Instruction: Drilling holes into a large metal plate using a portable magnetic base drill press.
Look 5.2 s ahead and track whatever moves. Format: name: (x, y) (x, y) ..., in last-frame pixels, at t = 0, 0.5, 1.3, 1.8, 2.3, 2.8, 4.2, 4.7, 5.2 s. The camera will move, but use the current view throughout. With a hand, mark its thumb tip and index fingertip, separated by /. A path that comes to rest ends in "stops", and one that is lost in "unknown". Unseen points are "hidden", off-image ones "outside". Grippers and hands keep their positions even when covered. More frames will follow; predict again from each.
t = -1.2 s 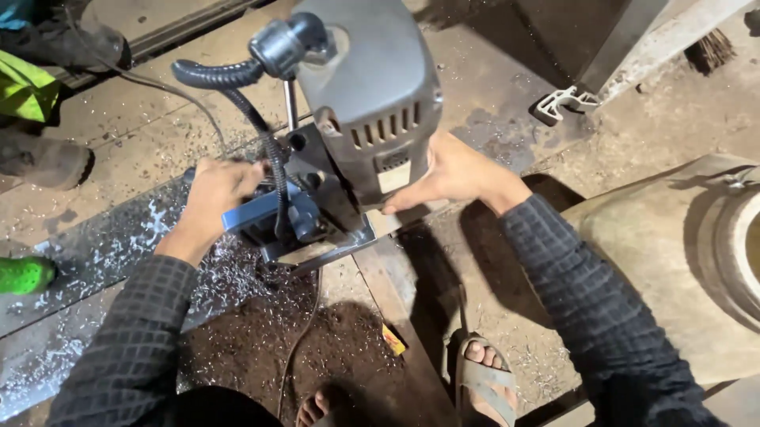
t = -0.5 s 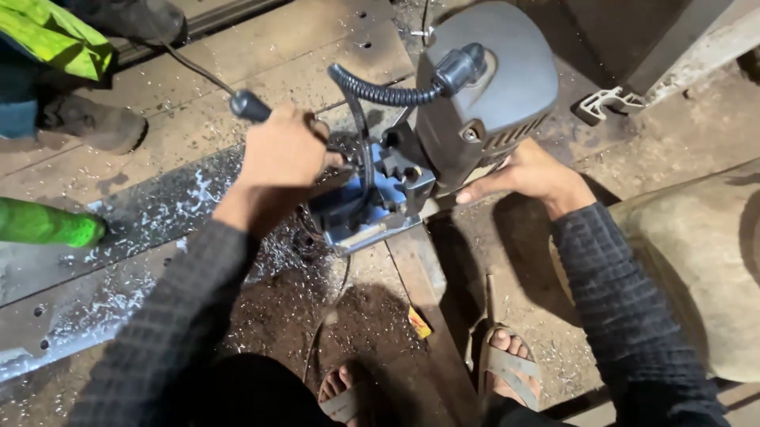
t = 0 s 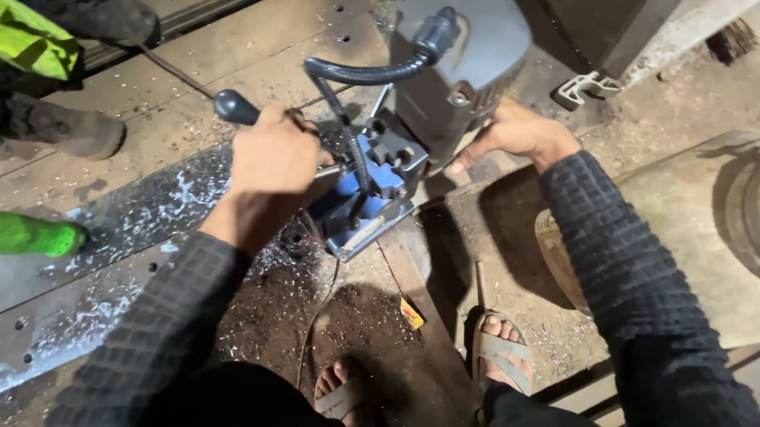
grey and blue magnetic drill press: (410, 136) (421, 133) (423, 144) (424, 142) (419, 141) (398, 146) (406, 153) stops
black power cord: (316, 316) (316, 316) (316, 316) (316, 316) (316, 316) (316, 316) (331, 325) (278, 338) (278, 338)
left hand: (330, 160)/(300, 157) (312, 150)/(303, 150) (344, 136)/(341, 140) (343, 132)/(336, 138) (318, 149)/(313, 147) (299, 164)/(288, 156) (302, 172)/(292, 169) (299, 176)/(289, 175) (311, 156)/(292, 134)

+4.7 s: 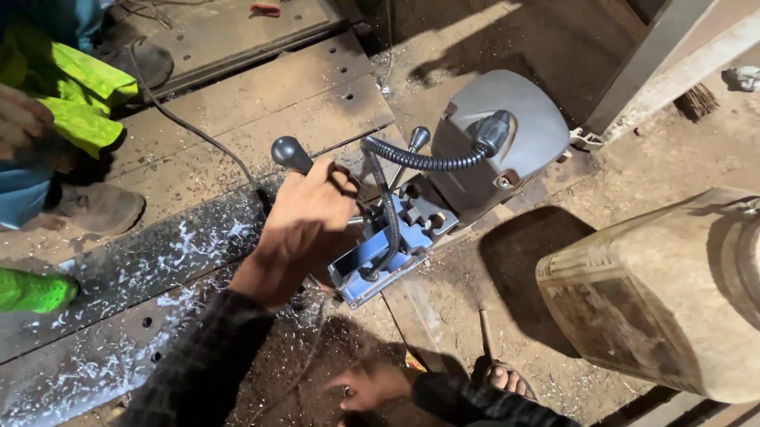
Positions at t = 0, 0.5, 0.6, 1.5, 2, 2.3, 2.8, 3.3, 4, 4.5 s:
grey and blue magnetic drill press: (439, 199) (438, 197) (437, 192) (446, 193) (473, 200) (415, 201) (410, 197) (413, 203) (413, 200) (424, 191)
left hand: (346, 218)/(338, 218) (354, 200)/(340, 182) (355, 200)/(344, 176) (380, 129)/(384, 117) (374, 167)/(392, 126) (285, 270)/(294, 187) (348, 305)/(339, 220) (327, 297)/(332, 208) (333, 291)/(330, 220) (336, 301)/(318, 239)
right hand: (347, 398)/(325, 369) (515, 259)/(507, 242) (581, 203)/(573, 161) (528, 139)/(520, 93) (551, 162)/(507, 115) (524, 164)/(467, 147) (507, 137)/(470, 120) (503, 163)/(500, 140) (481, 157)/(497, 132) (524, 147)/(503, 128)

